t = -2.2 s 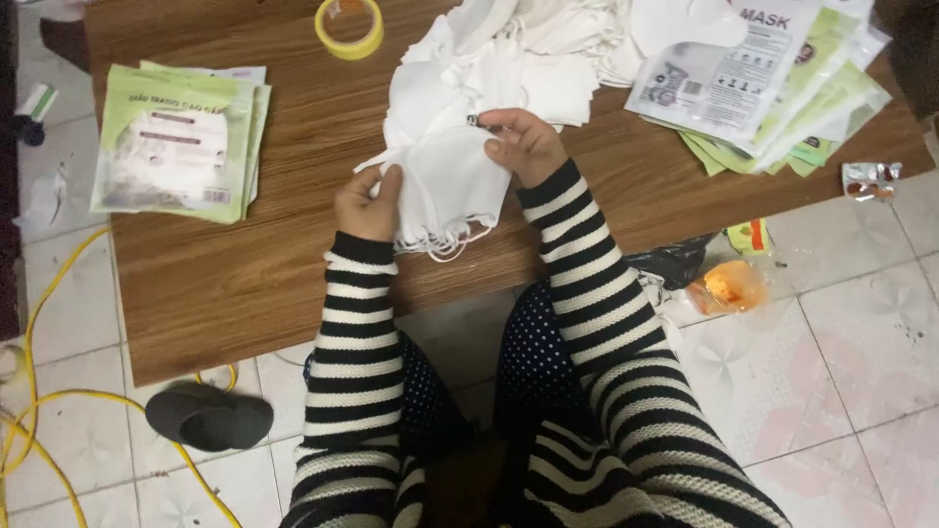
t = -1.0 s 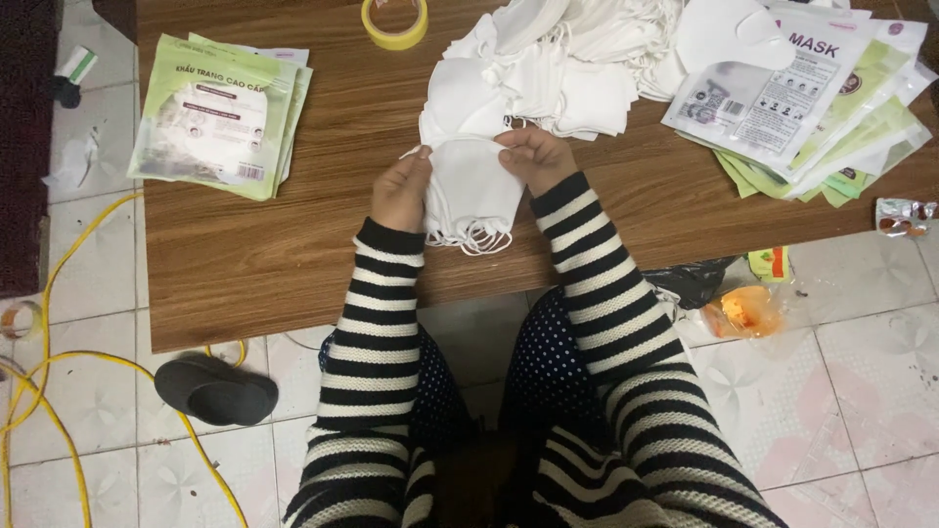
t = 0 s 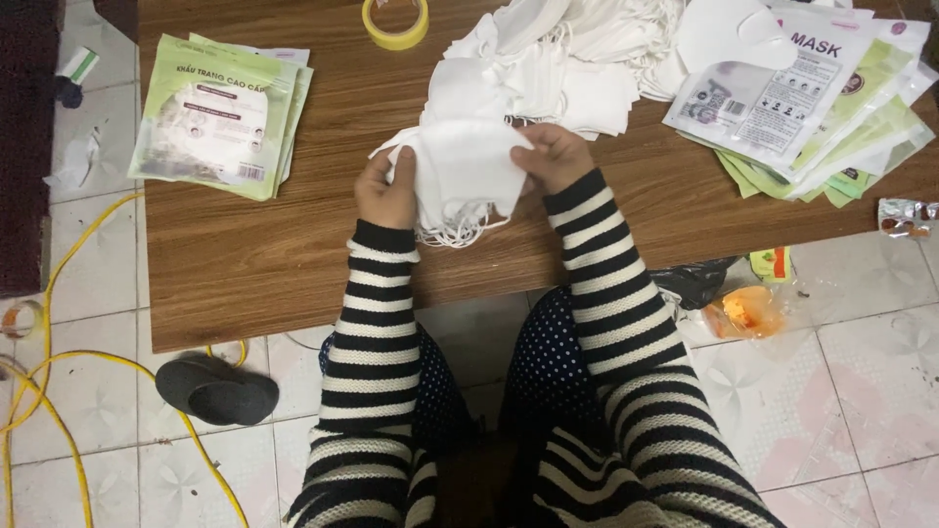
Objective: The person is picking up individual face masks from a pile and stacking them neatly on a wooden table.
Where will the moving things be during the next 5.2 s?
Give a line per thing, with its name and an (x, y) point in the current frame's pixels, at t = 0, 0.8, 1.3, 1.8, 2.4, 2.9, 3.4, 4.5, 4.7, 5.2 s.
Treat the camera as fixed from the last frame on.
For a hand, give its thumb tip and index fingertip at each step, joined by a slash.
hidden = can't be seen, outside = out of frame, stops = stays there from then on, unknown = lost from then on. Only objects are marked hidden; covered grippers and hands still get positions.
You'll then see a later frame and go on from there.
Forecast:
stack of white face masks: (458, 173) (350, 141) (341, 136) (378, 142) (449, 165) (462, 179) (465, 184) (455, 191) (465, 196) (466, 191)
small bunch of white masks: hidden (442, 194) (434, 193) (454, 199) (553, 141) (539, 161) stops
white face mask: hidden hidden hidden hidden hidden hidden hidden (495, 180) (481, 196) hidden
left hand: (403, 147)/(412, 146) (372, 142)/(370, 139) (336, 139)/(338, 135) (336, 147)/(344, 142) (412, 146)/(398, 128) (433, 161)/(445, 149) (435, 166)/(449, 152) (449, 149)/(450, 158) (451, 162)/(454, 162) (441, 160)/(445, 157)
right hand: (515, 149)/(518, 131) (520, 136)/(519, 129) (446, 187)/(449, 141) (458, 196)/(465, 162) (569, 142)/(594, 102) (579, 130)/(579, 121) (558, 161)/(579, 128) (509, 155)/(519, 140) (487, 168)/(494, 158) (560, 168)/(580, 130)

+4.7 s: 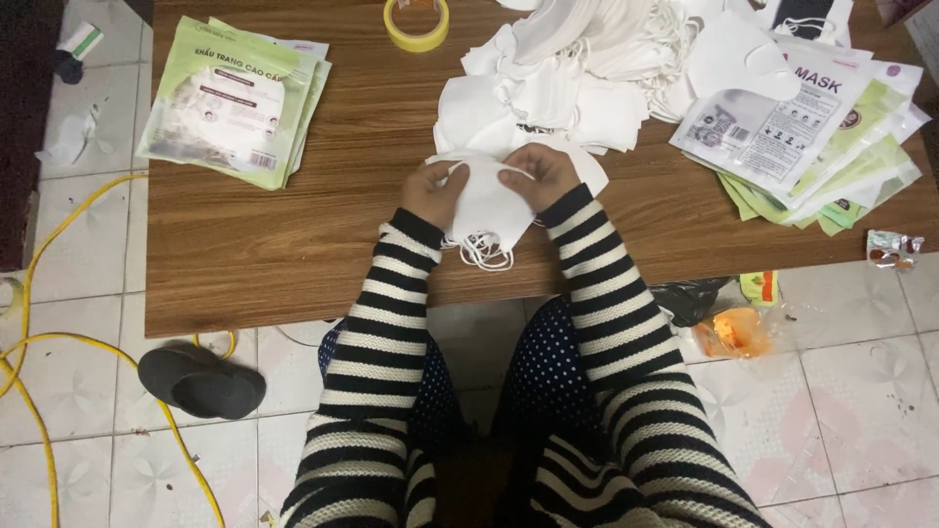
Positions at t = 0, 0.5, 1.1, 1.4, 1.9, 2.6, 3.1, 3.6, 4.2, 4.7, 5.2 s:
white face mask: hidden (557, 166) (543, 156) (517, 182) (494, 195) hidden hidden hidden hidden hidden hidden
white face mask: hidden hidden hidden hidden hidden (543, 173) (549, 172) (547, 163) (491, 199) hidden hidden
left hand: (464, 166)/(466, 166) (454, 163)/(457, 162) (437, 157)/(446, 152) (441, 157)/(448, 150) (453, 162)/(462, 156) (434, 154)/(443, 148) (437, 155)/(445, 150) (434, 155)/(442, 149) (453, 163)/(460, 159) (441, 161)/(449, 156) (438, 159)/(446, 156)
right hand: (500, 175)/(507, 166) (566, 181)/(587, 146) (569, 139)/(577, 132) (538, 156)/(547, 144) (511, 168)/(517, 153) (548, 166)/(551, 150) (562, 181)/(579, 152) (574, 137)/(580, 133) (506, 174)/(512, 165) (550, 169)/(556, 154) (557, 186)/(575, 156)

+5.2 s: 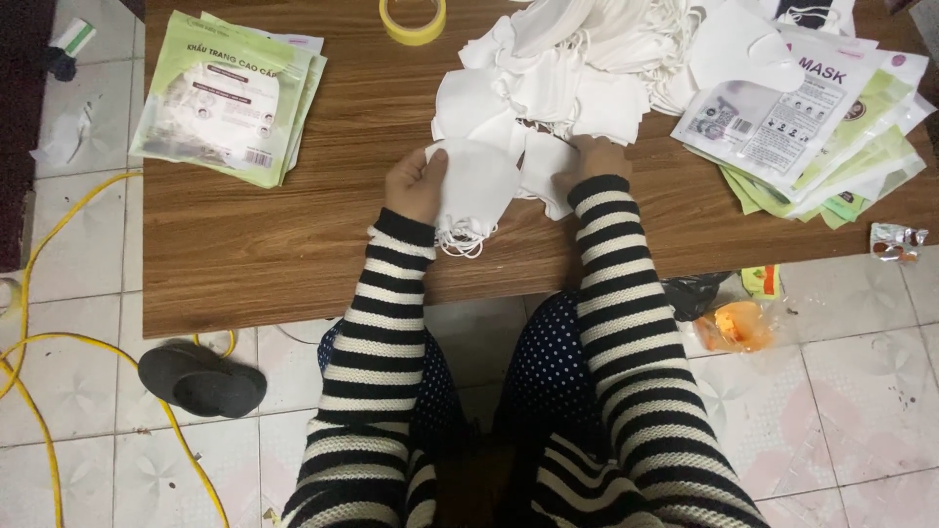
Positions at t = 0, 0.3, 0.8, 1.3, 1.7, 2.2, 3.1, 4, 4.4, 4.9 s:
stack of white face masks: (472, 183) (471, 184) (463, 180) (469, 191) (477, 195) (467, 177) (457, 175) (337, 170) (347, 165) (359, 170)
white face mask: (546, 172) (546, 172) (555, 136) (500, 190) (490, 195) hidden hidden hidden hidden hidden
bundle of white masks: hidden hidden hidden hidden hidden hidden (524, 205) (439, 217) (449, 242) (555, 204)
left hand: (435, 152)/(443, 147) (434, 151)/(440, 146) (423, 145)/(428, 135) (447, 155)/(454, 150) (459, 157)/(462, 149) (429, 152)/(431, 140) (428, 151)/(427, 137) (304, 162)/(312, 160) (304, 154)/(313, 155) (315, 158)/(324, 162)
right hand: (558, 177)/(575, 145) (565, 162)/(573, 149) (589, 114)/(595, 109) (515, 159)/(520, 144) (499, 166)/(506, 151) (523, 317)/(531, 338) (569, 302)/(551, 303) (441, 216)/(436, 173) (450, 241)/(445, 198) (562, 196)/(557, 161)

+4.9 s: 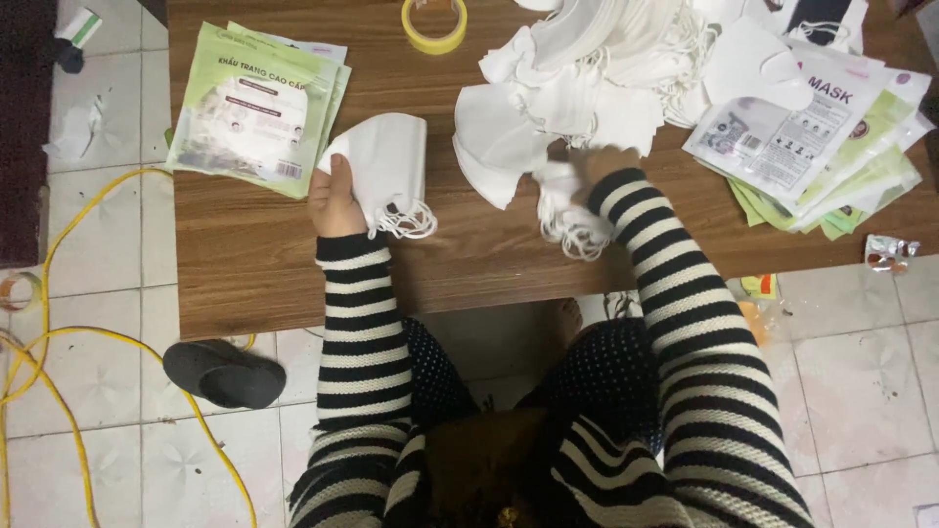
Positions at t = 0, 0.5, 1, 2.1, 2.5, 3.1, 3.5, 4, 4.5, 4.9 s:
stack of white face masks: (377, 167) (373, 169) (368, 162) (368, 163) (366, 163) (422, 172) (449, 177) (476, 187) (478, 194) (487, 203)
bundle of white masks: (569, 202) (582, 146) (606, 149) (606, 149) (606, 149) hidden hidden hidden hidden hidden
loose bunch of white masks: (496, 139) (496, 139) (498, 141) (462, 227) (459, 247) (565, 135) stops
white face mask: hidden hidden hidden hidden hidden hidden hidden (577, 129) (524, 203) (496, 205)
left hand: (333, 156)/(341, 159) (319, 159)/(326, 154) (314, 155)/(320, 147) (312, 156)/(319, 150) (311, 155)/(316, 149) (379, 159)/(379, 149) (414, 163)/(396, 123) (449, 176)/(477, 161) (481, 179)/(476, 163) (472, 178)/(471, 173)
right hand: (577, 194)/(572, 159) (559, 138)/(559, 92) (479, 196)/(472, 162) (475, 218)/(479, 169) (467, 241)/(459, 198) (585, 142)/(617, 99) (597, 137)/(617, 104) (608, 134)/(615, 111) (524, 166)/(521, 153) (506, 160)/(503, 134)

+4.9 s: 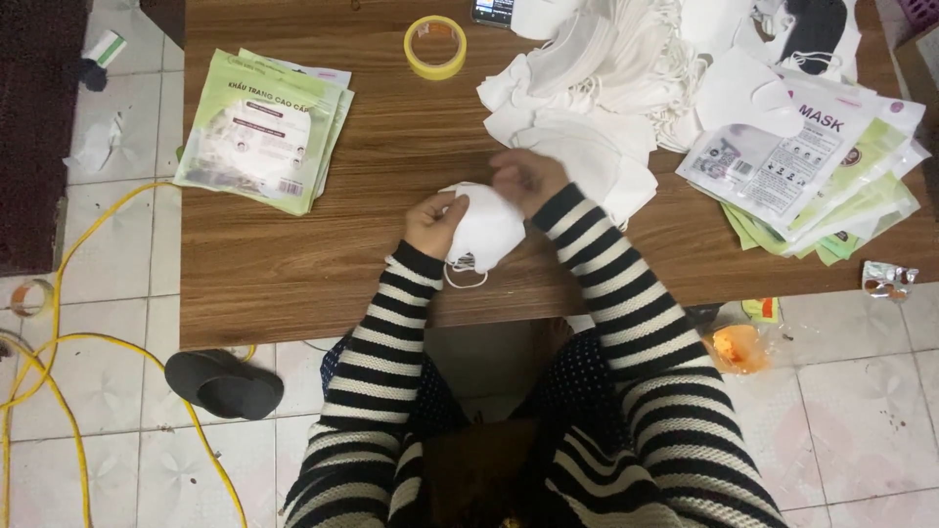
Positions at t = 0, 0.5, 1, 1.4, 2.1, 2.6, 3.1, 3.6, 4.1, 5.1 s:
white face mask: hidden (556, 166) (523, 207) (495, 222) (493, 222) (491, 225) (495, 225) hidden hidden hidden
white face mask: hidden hidden hidden hidden hidden hidden (554, 156) (555, 161) (499, 214) (488, 213)
right hand: (496, 183)/(494, 158) (573, 177)/(578, 152) (522, 199)/(524, 163) (487, 206)/(495, 188) (487, 196)/(499, 190) (480, 196)/(493, 193) (564, 167)/(572, 136) (573, 152)/(572, 146) (502, 191)/(512, 179) (557, 170)/(562, 136)

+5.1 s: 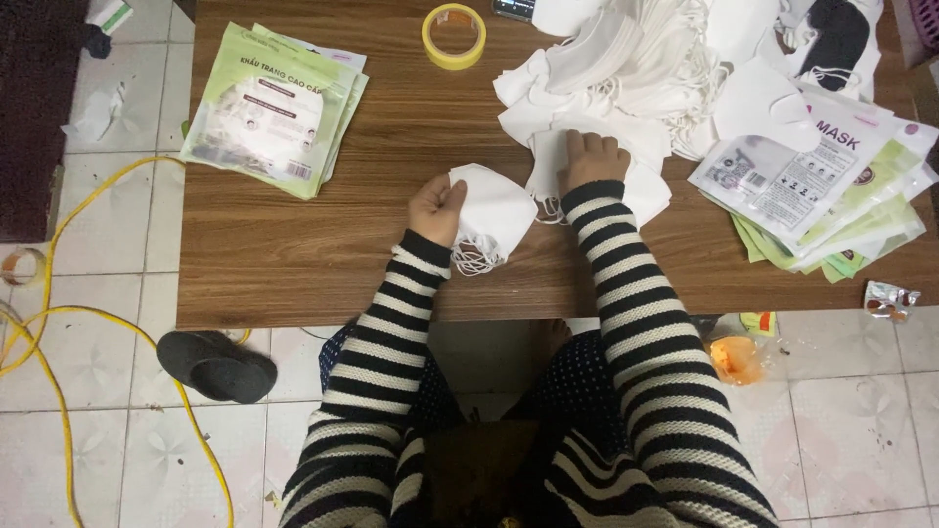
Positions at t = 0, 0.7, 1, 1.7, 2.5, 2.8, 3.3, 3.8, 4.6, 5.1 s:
white face mask: (555, 161) (523, 191) (499, 208) (494, 211) hidden hidden hidden hidden hidden hidden
white face mask: hidden hidden hidden hidden (539, 149) (545, 148) (497, 200) (492, 202) hidden hidden
white face mask: hidden hidden hidden hidden hidden hidden hidden (583, 149) (554, 159) (501, 202)
left hand: (460, 181)/(464, 179) (457, 181)/(462, 177) (459, 177)/(464, 174) (468, 184)/(468, 178) (453, 181)/(456, 178) (440, 173)/(443, 168) (454, 172)/(458, 169) (451, 178)/(451, 168) (459, 179)/(461, 165) (463, 173)/(465, 170)
right hand: (565, 169)/(572, 135) (521, 185)/(526, 158) (496, 199)/(505, 184) (490, 202)/(503, 181) (558, 163)/(566, 153) (570, 136)/(580, 129) (516, 184)/(525, 175) (595, 162)/(611, 133) (575, 136)/(585, 125) (507, 184)/(516, 174)

